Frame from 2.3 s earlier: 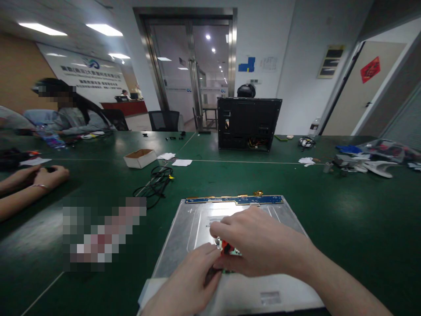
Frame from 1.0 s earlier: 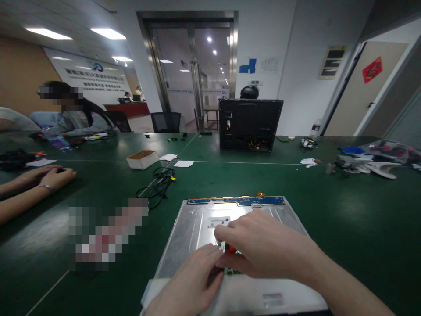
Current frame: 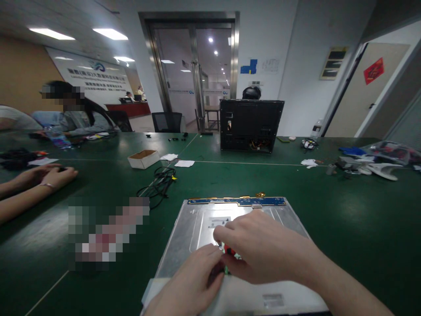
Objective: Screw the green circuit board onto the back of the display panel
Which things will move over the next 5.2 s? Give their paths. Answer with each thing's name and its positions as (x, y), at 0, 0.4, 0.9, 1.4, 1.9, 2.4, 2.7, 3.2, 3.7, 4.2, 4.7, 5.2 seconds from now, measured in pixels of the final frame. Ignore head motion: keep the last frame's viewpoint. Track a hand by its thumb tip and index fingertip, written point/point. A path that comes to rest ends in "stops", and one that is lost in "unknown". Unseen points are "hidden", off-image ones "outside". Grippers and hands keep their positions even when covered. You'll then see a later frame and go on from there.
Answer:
right hand: (227, 258)/(228, 249) (222, 258)/(230, 250) (232, 261)/(227, 250) (225, 255)/(224, 248) (226, 258)/(224, 249) (226, 257)/(226, 249) (228, 256)/(227, 250) (227, 256)/(226, 250) (226, 259)/(226, 251) (219, 263)/(225, 246) (225, 266)/(225, 253) (227, 256)/(226, 250)

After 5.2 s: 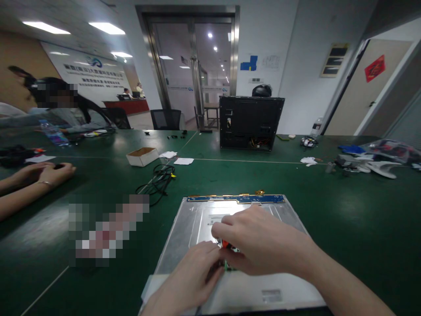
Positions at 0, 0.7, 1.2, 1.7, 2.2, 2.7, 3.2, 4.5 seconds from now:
orange and black screwdriver: (226, 244) (227, 242) (229, 245) (228, 245) (234, 240) (254, 202) (275, 202) (275, 203)
left hand: (221, 268)/(226, 267) (220, 269)/(227, 267) (219, 271)/(227, 269) (218, 271)/(229, 269) (218, 273)/(223, 271) (219, 260)/(214, 256) (223, 220)/(220, 220) (262, 235)/(264, 236)
right hand: (226, 253)/(226, 247) (221, 254)/(227, 244) (226, 253)/(226, 245) (229, 253)/(227, 248) (236, 244)/(235, 242) (258, 208)/(261, 203) (276, 204)/(280, 202) (276, 204)/(277, 203)

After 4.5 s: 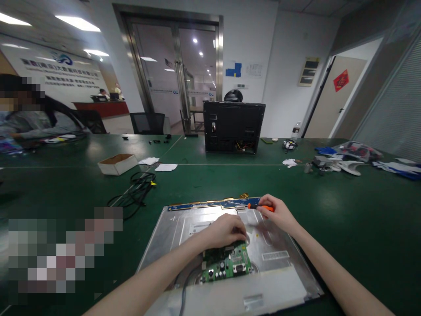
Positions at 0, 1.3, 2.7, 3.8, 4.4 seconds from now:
orange and black screwdriver: (257, 207) (263, 204) (250, 216) stops
right hand: (258, 208)/(260, 207) (265, 197)/(270, 185) (249, 213)/(247, 198) (248, 214)/(247, 195) (248, 213)/(246, 200)

